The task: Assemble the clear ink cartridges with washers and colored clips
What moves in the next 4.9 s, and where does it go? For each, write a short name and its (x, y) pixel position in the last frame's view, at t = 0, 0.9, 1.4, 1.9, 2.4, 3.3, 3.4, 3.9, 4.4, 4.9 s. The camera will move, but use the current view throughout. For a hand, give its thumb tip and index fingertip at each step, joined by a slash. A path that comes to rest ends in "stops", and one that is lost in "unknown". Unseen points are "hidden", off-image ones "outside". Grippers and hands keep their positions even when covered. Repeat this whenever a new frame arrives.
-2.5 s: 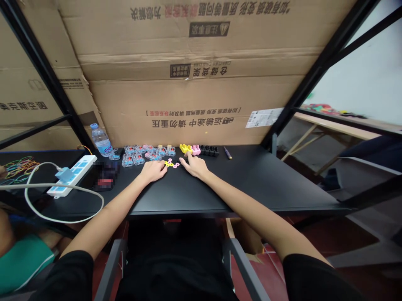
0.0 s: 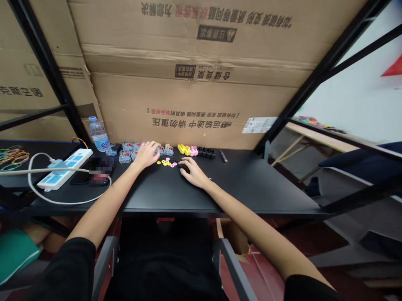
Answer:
clear cartridge with yellow cap: (168, 150) (168, 150) (168, 150) (168, 150) (168, 150) (168, 150) (168, 150) (164, 164) (159, 173) (159, 173)
left hand: (159, 152)/(162, 149) (156, 156)/(152, 154) (154, 158)/(155, 155) (156, 158)/(157, 156) (156, 158)/(157, 156) (156, 158)/(157, 157) (156, 158)/(157, 157) (150, 151)/(156, 152) (160, 157)/(164, 160) (166, 161)/(167, 165)
right hand: (181, 170)/(178, 166) (182, 151)/(180, 153) (192, 150)/(189, 148) (172, 154)/(169, 152) (171, 154)/(168, 149) (167, 154)/(166, 149) (167, 154)/(166, 149) (166, 169)/(157, 158) (177, 150)/(176, 146) (180, 150)/(180, 149)

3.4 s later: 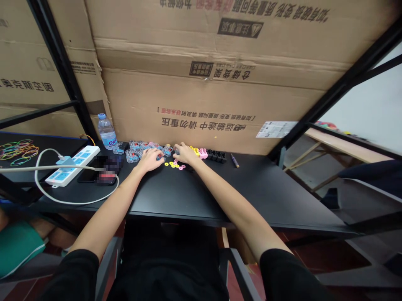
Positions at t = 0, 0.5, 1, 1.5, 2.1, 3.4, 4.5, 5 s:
clear cartridge with yellow cap: (176, 151) (173, 166) (166, 175) (166, 175) (166, 175) (166, 175) (172, 178) (172, 178)
yellow plastic clip: (190, 150) (190, 150) (190, 150) (187, 151) (185, 149) (179, 177) stops
left hand: (163, 159)/(164, 158) (157, 151)/(163, 153) (167, 159)/(171, 161) (174, 163)/(175, 167) (174, 164)/(176, 165) (179, 155)/(179, 158) (183, 183)/(179, 170) (182, 183)/(178, 170)
right hand: (175, 155)/(174, 150) (174, 171)/(165, 159) (186, 152)/(185, 147) (189, 152)/(188, 150) (186, 150)/(186, 152) (182, 163)/(182, 165) (176, 167)/(175, 170) (177, 168)/(174, 168)

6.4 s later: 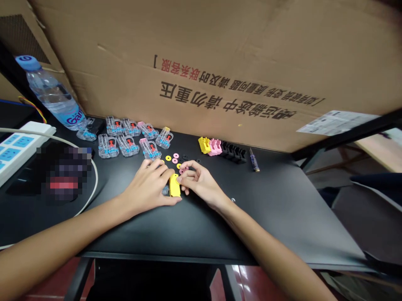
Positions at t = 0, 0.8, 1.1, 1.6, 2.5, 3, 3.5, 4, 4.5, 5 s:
clear cartridge with yellow cap: (166, 189) (154, 172) (154, 172) (154, 172) hidden hidden hidden hidden hidden (164, 183)
yellow plastic clip: (175, 186) (180, 190) (182, 191) (185, 192) (181, 187) (180, 186) (182, 187) (181, 187) (181, 186) (183, 184)
yellow washer: (178, 179) (187, 190) (187, 191) hidden hidden hidden hidden hidden hidden hidden
yellow washer: (179, 166) (179, 166) (183, 167) (184, 172) (187, 181) (186, 182) (186, 183) (186, 183) (186, 180) hidden
left hand: (179, 196)/(173, 177) (177, 202)/(182, 199) (176, 201)/(180, 200) (182, 196)/(181, 195) (177, 191)/(177, 185) (177, 191)/(176, 185) (178, 192)/(177, 185) (177, 192)/(177, 184) (177, 190)/(176, 183) (179, 184)/(179, 173)
right hand: (174, 179)/(181, 169) (182, 171)/(176, 166) (186, 170)/(180, 168) (185, 172)/(179, 171) (186, 181)/(184, 182) (182, 182)/(183, 181) (183, 182)/(182, 180) (184, 184)/(181, 180) (182, 181)/(184, 178) (185, 178)/(180, 180)

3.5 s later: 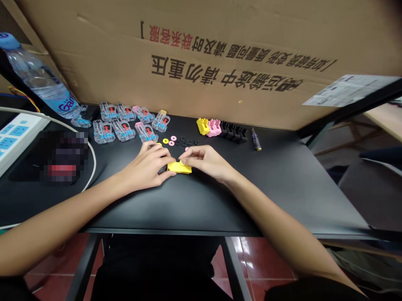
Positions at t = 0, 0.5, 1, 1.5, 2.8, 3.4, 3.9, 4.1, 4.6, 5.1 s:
clear cartridge with yellow cap: hidden hidden hidden (160, 164) (163, 175) (163, 146) (164, 152) (161, 152) (164, 154) (165, 154)
yellow plastic clip: (179, 168) (178, 168) (178, 167) (180, 163) (182, 162) (181, 164) (181, 158) (184, 147) (183, 149) (181, 151)
left hand: (175, 172)/(175, 166) (175, 172)/(175, 165) (174, 170)/(173, 164) (175, 163)/(175, 153) (162, 183)/(167, 169) (169, 142)/(164, 147) (173, 143)/(166, 150) (169, 139)/(160, 148) (172, 144)/(166, 150) (171, 145)/(164, 152)
right hand: (180, 162)/(179, 161) (180, 163)/(178, 161) (178, 160)/(181, 159) (180, 157)/(177, 161) (182, 167)/(174, 151) (183, 168)/(172, 159) (183, 162)/(172, 155) (186, 153)/(180, 143) (184, 154)/(179, 143) (181, 155)/(173, 144)

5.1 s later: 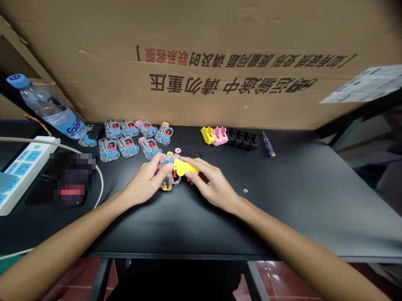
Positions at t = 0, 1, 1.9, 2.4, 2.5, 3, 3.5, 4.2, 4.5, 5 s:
clear cartridge with yellow cap: (169, 171) (175, 158) (177, 162) (176, 162) (178, 160) (197, 141) (195, 133) (191, 134) stops
yellow plastic clip: (185, 168) (189, 161) (187, 166) (186, 165) (188, 162) (202, 143) (196, 135) (189, 137) stops
yellow plastic clip: (208, 135) (208, 135) (208, 135) (208, 135) (208, 135) (208, 135) (208, 135) (208, 135) (211, 140) (212, 146)
clear cartridge with pink cap: (150, 148) (150, 148) (150, 148) (150, 148) (150, 148) (150, 148) (150, 148) (155, 163) (158, 168) (157, 168)
left hand: (174, 164)/(168, 169) (178, 166)/(169, 171) (182, 175)/(178, 174) (182, 169)/(172, 180) (181, 168)/(172, 181) (181, 179)/(178, 187) (172, 173)/(173, 177) (165, 167)/(164, 170) (167, 170)/(166, 174) (164, 167)/(163, 172)
right hand: (186, 172)/(177, 160) (190, 166)/(188, 154) (183, 176)/(186, 156) (189, 166)/(193, 160) (190, 164)/(193, 158) (205, 140)/(208, 141) (207, 140)/(211, 140) (210, 148)/(204, 136) (211, 146)/(208, 136) (214, 149)/(216, 148)

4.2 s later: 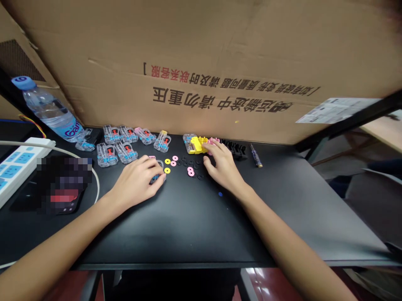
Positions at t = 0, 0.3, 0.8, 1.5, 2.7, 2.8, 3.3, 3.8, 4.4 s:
yellow plastic clip: (203, 143) (206, 149) (208, 155) (208, 155) (169, 183) (167, 185) (164, 183) (167, 182) (171, 184)
clear cartridge with pink cap: (155, 169) (157, 175) (157, 174) (157, 174) (148, 161) stops
yellow washer: (167, 171) (167, 171) (167, 171) (167, 171) (167, 171) (167, 171) (167, 171) (167, 171) (192, 190)
left hand: (164, 174)/(162, 177) (166, 177)/(164, 181) (163, 174)/(161, 178) (163, 174)/(162, 179) (167, 175)/(169, 173) (166, 175)/(169, 173) (166, 175)/(167, 171) (166, 174)/(168, 171) (170, 177)/(171, 173)
right hand: (206, 157)/(200, 146) (206, 155)/(203, 146) (209, 158)/(211, 158) (212, 160)/(216, 162) (189, 168)/(187, 171) (186, 171)/(180, 166) (178, 182)/(177, 183) (200, 178)/(199, 172) (186, 193)/(192, 194)

